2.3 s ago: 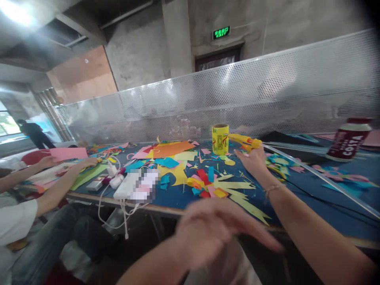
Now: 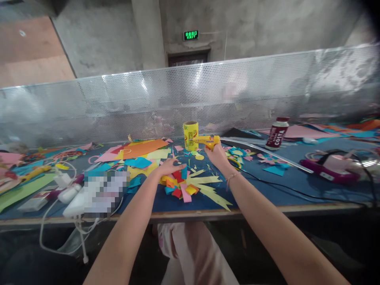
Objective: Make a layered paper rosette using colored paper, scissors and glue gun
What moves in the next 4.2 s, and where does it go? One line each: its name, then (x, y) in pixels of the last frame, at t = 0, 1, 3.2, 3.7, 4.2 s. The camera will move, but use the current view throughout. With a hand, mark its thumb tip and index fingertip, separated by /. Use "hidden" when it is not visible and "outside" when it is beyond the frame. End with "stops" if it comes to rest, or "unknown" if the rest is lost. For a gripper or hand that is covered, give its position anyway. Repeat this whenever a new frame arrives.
multicolored paper rosette with yellow tails: (183, 183) (183, 181) (174, 152) stops
yellow hot glue gun: (209, 141) (205, 142) (191, 150) stops
left hand: (185, 172)/(179, 164) (179, 178)/(178, 166) (167, 153)/(165, 149) stops
right hand: (205, 147)/(210, 141) (198, 150)/(207, 143) (200, 152)/(199, 145) stops

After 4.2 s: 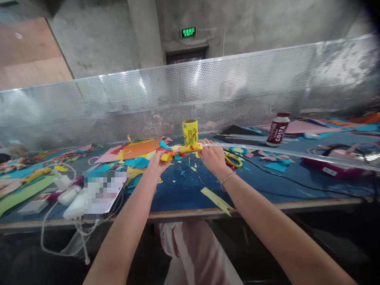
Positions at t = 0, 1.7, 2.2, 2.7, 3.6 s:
multicolored paper rosette with yellow tails: (173, 150) (183, 148) (184, 149) (183, 150) (180, 148)
yellow hot glue gun: (189, 148) (201, 136) (200, 138) (199, 138) (204, 137)
right hand: (200, 148)/(198, 145) (192, 150)/(206, 132) (193, 151)/(203, 135) (192, 151)/(203, 133) (195, 146)/(204, 137)

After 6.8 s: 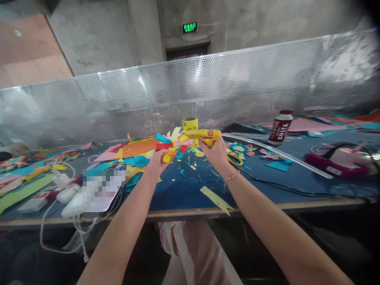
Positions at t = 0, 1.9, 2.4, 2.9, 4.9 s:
multicolored paper rosette with yellow tails: (173, 145) (181, 148) (183, 148) (182, 145) (177, 144)
yellow hot glue gun: (205, 135) (206, 134) (205, 135) (210, 133) (191, 167)
left hand: (169, 150)/(168, 147) (181, 151)/(172, 144) (182, 152)/(174, 144) (179, 151)/(172, 146) (158, 138)/(169, 144)
right hand: (200, 140)/(205, 137) (193, 145)/(212, 123) (194, 146)/(209, 127) (199, 140)/(203, 135) (191, 168)/(181, 157)

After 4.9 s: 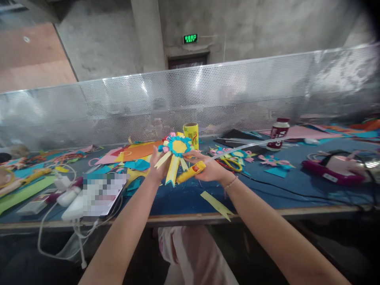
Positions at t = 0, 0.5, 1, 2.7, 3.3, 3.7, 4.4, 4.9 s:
multicolored paper rosette with yellow tails: (178, 149) (176, 149) (180, 149) (179, 160) (182, 164) (182, 167) (185, 165) (185, 163)
yellow hot glue gun: (192, 172) (196, 165) hidden (236, 130) (251, 151) (255, 152) stops
left hand: (160, 143)/(171, 149) (170, 153)/(172, 147) (173, 153)/(173, 148) (176, 164)/(171, 161) (180, 168)/(176, 168) unknown
right hand: (192, 173)/(182, 162) (192, 169)/(190, 162) (205, 147)/(204, 147) (225, 146)/(229, 143) (255, 154)/(254, 156) (220, 146)/(217, 145) (189, 159)/(190, 151) (190, 156)/(191, 147)

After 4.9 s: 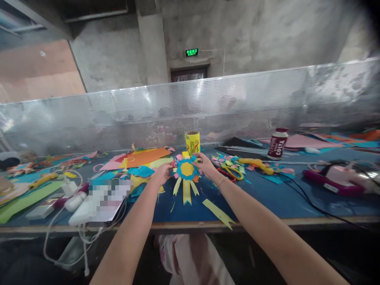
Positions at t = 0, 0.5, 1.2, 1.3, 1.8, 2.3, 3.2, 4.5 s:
multicolored paper rosette with yellow tails: (187, 170) (190, 163) (184, 161) (185, 161) (190, 165) (189, 170) (189, 175) (189, 175)
left hand: (175, 166)/(175, 163) (179, 160)/(178, 157) (183, 158)/(179, 156) (182, 157)/(179, 156) (168, 158)/(175, 161) (155, 161)/(154, 161) (168, 160)/(167, 161) (183, 166)/(182, 168)
right hand: (192, 163)/(193, 155) (196, 158)/(196, 152) (190, 163)/(188, 163) (190, 162)/(189, 163) (195, 161)/(195, 152) (193, 164)/(191, 155) (192, 168)/(189, 161) (187, 163)/(185, 167)

